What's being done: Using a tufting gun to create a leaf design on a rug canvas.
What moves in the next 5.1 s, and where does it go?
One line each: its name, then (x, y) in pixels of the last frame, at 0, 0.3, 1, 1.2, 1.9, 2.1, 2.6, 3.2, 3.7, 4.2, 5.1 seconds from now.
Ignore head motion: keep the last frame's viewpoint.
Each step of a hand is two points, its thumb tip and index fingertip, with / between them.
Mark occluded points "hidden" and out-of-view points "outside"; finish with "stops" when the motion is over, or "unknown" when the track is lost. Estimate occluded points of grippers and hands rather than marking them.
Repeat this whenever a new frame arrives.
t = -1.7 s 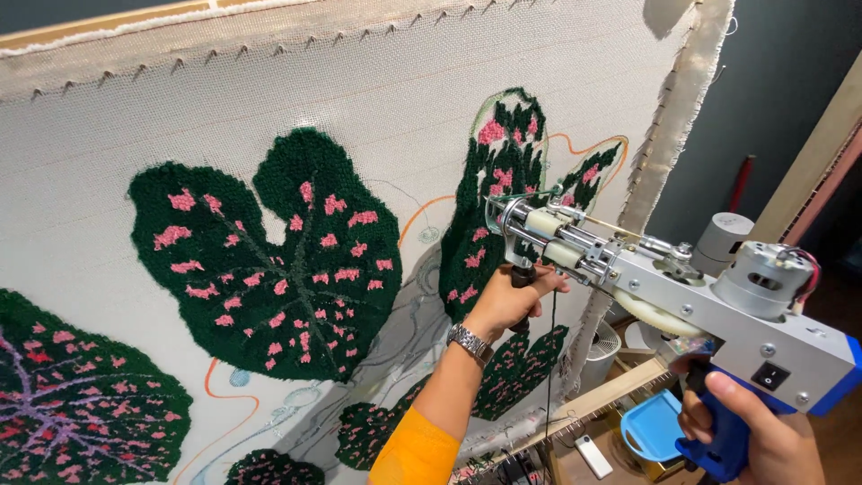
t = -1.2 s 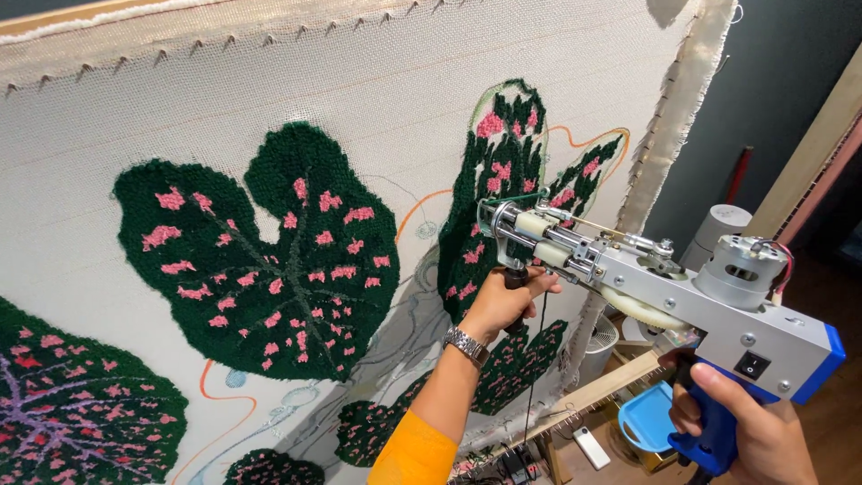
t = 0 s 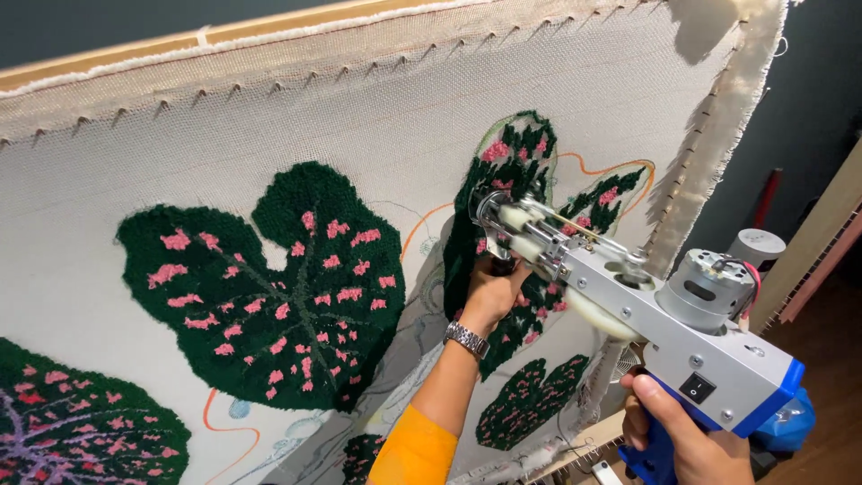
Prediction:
silver and blue tufting gun: (622, 304) (626, 298) (667, 299) (708, 318) (630, 337) (536, 358) (472, 384) (488, 393) (490, 394) (527, 389) (519, 384)
left hand: (535, 260)/(529, 267) (532, 257)/(524, 266) (553, 267)/(551, 258) (574, 282)/(581, 286) (498, 330)/(499, 336) (433, 378)/(432, 376) (391, 426)/(384, 419) (406, 431)/(392, 414) (409, 429)/(400, 417) (439, 414)/(436, 408) (437, 402)/(436, 395)
right hand: (638, 384)/(633, 378) (642, 374)/(637, 371) (703, 391)/(690, 373) (751, 413)/(719, 388) (809, 396)/(701, 349) (685, 265)/(623, 257) (498, 199)/(505, 194) (509, 246)/(516, 235) (512, 242)/(519, 244) (502, 248)/(509, 242) (565, 359)/(549, 315)

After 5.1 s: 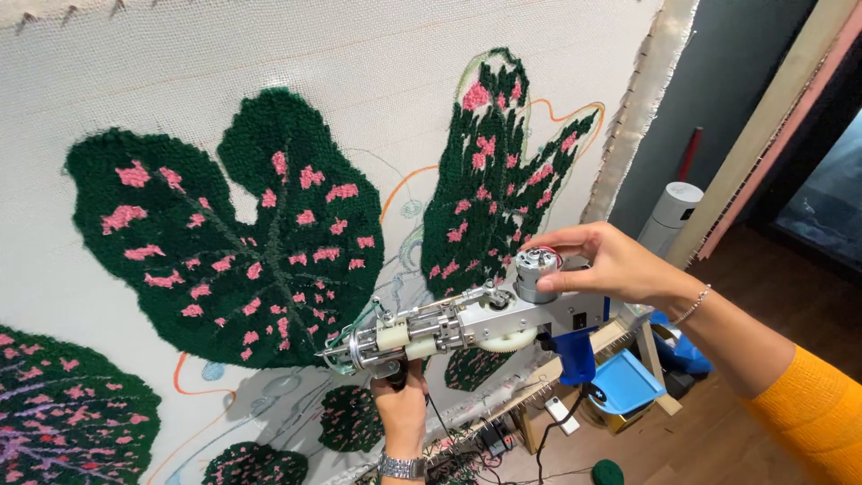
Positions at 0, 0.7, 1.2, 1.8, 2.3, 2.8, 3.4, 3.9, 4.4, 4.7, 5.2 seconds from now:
silver and blue tufting gun: (496, 323) (518, 312) (585, 285) (657, 293) (657, 299) (659, 302) (661, 300) (656, 299) (660, 300) (662, 300) (665, 278)
left hand: (415, 354)/(413, 348) (427, 350)/(427, 341) (481, 306)/(480, 301) (544, 299)/(553, 302) (546, 299)/(549, 296) (546, 310)/(543, 302) (541, 306)/(538, 295) (533, 305)/(531, 306) (533, 309)/(533, 310) (533, 318)/(543, 311) (556, 268)/(542, 279)
right hand: (542, 289)/(523, 254) (575, 276)/(554, 245) (676, 341)/(626, 323) (726, 347)/(686, 343) (724, 351)/(682, 348) (727, 354)/(678, 347) (733, 350)/(683, 338) (729, 348)/(678, 342) (731, 350)/(681, 341) (738, 348)/(681, 344) (728, 338)/(688, 332)

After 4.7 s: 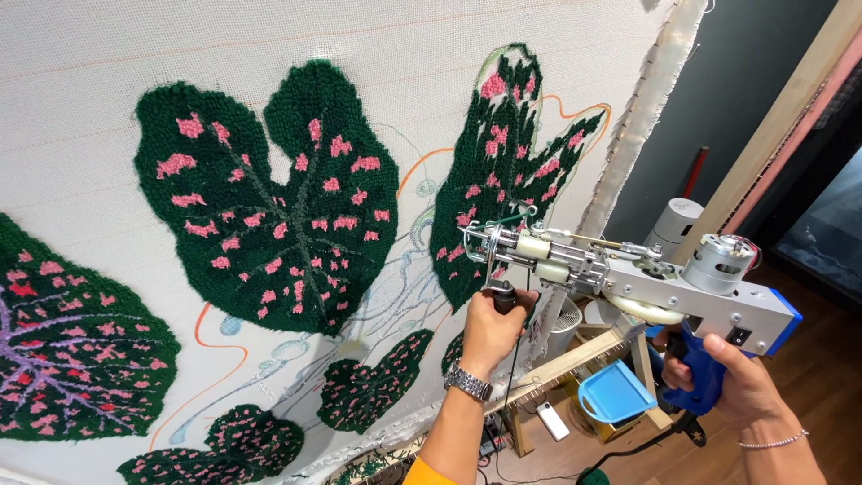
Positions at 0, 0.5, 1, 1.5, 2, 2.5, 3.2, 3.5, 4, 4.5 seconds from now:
silver and blue tufting gun: (644, 291) (647, 271) (637, 242) (614, 233) (556, 242) (560, 237) (563, 233) (572, 232) (580, 218) (605, 219)
left hand: (524, 302)/(534, 297) (548, 257)/(535, 268) (543, 233)/(528, 239) (525, 225)/(516, 229) (498, 218)/(493, 226) (496, 210)/(490, 211) (495, 200)/(492, 203) (498, 204)/(494, 202) (510, 186)/(505, 189) (519, 193)/(517, 187)
right hand: (710, 338)/(661, 336) (701, 327)/(667, 324) (688, 297)/(655, 302) (648, 290)/(631, 296) (566, 310)/(569, 313) (567, 297)/(574, 300) (569, 294)/(575, 291) (575, 287)/(574, 287) (588, 277)/(594, 275) (622, 286)/(619, 286)

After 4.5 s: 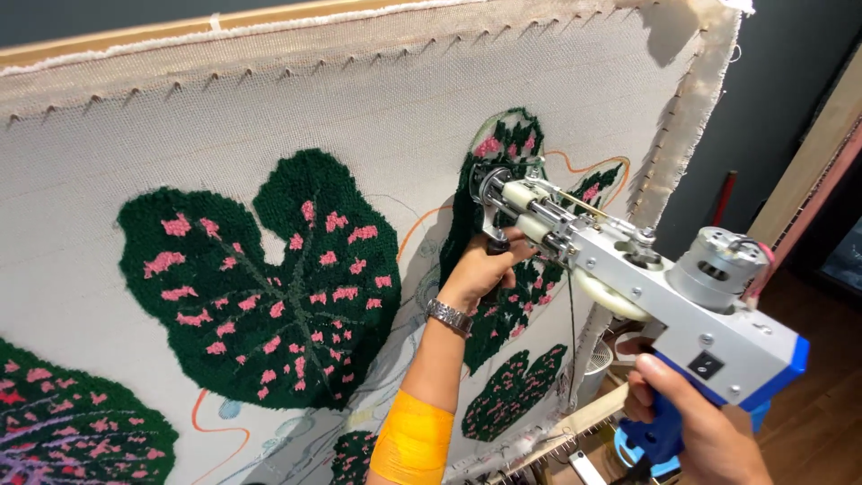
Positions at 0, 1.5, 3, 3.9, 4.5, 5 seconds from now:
silver and blue tufting gun: (622, 279) (659, 295) (647, 277) (700, 302) (666, 288) (611, 277)
left hand: (527, 249)/(525, 240) (562, 290)/(552, 288) (546, 256)/(543, 244) (570, 292)/(571, 296) (572, 285)/(558, 291) (537, 255)/(536, 259)
right hand: (646, 361)/(643, 357) (702, 375)/(682, 373) (681, 364)/(660, 355) (749, 392)/(711, 378) (704, 371)/(682, 369) (634, 357)/(626, 355)

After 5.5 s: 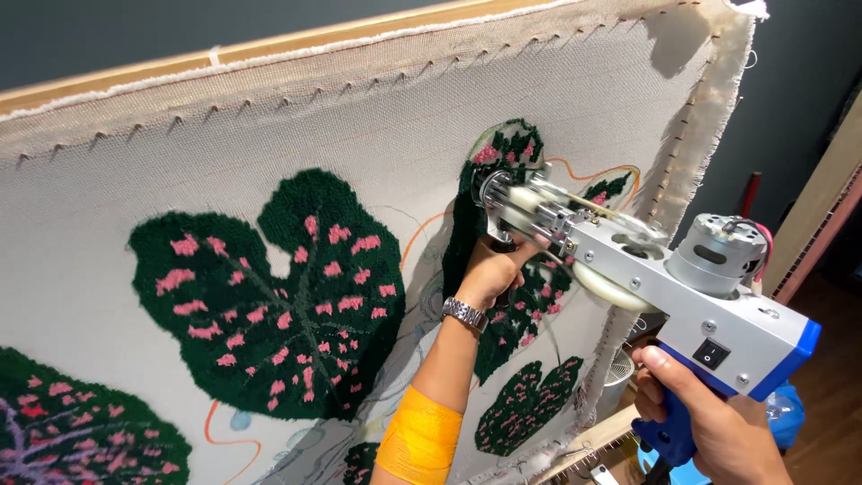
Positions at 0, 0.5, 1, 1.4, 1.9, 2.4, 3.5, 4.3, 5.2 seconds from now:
silver and blue tufting gun: (630, 273) (697, 291) (704, 288) (680, 280) (635, 268) (642, 255) (714, 296) (650, 264) (675, 261)
left hand: (541, 242)/(539, 252) (574, 266)/(576, 260) (588, 278)/(581, 279) (579, 276)/(574, 272) (548, 246)/(545, 251) (553, 226)/(539, 234) (593, 276)/(590, 282) (559, 238)/(546, 249) (567, 241)/(564, 244)
right hand: (648, 353)/(642, 352) (743, 386)/(721, 373) (757, 382)/(724, 373) (727, 367)/(706, 364) (657, 355)/(645, 356) (669, 340)/(650, 344) (765, 393)/(735, 378) (675, 348)/(656, 353) (722, 352)/(696, 347)

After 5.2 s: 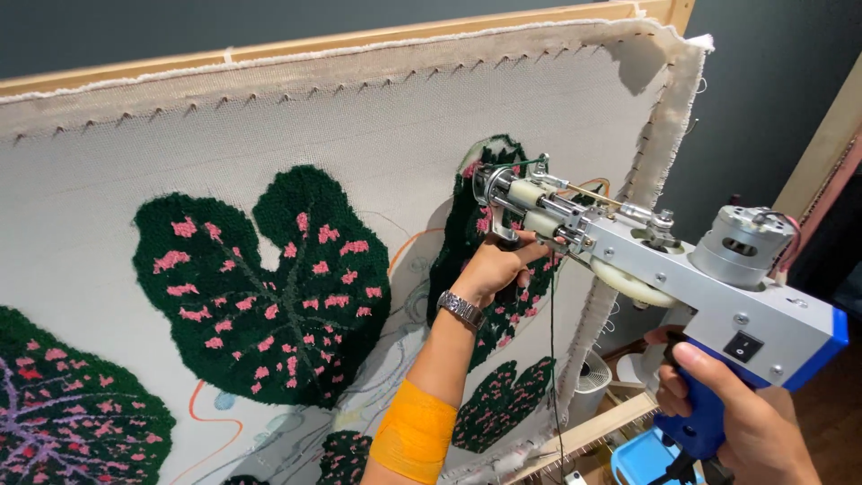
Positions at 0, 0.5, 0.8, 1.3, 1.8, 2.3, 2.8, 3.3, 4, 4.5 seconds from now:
silver and blue tufting gun: (644, 267) (694, 277) (711, 282) (690, 272) (710, 286) (708, 297) (666, 384) (423, 398) (310, 462) (535, 424)
left hand: (548, 247)/(546, 251) (578, 258)/(577, 262) (589, 270)/(575, 264) (584, 268)/(578, 268) (566, 289)/(587, 280) (582, 304)/(588, 300) (540, 372)/(550, 368) (358, 448)/(359, 440) outside (443, 467)/(438, 460)
right hand: (682, 349)/(663, 347) (735, 366)/(710, 360) (756, 368)/(720, 365) (741, 360)/(717, 356) (766, 373)/(727, 368) (769, 383)/(732, 380) (727, 462)/(709, 434) (538, 266)/(525, 286) (485, 369)/(485, 365) (601, 469)/(594, 460)

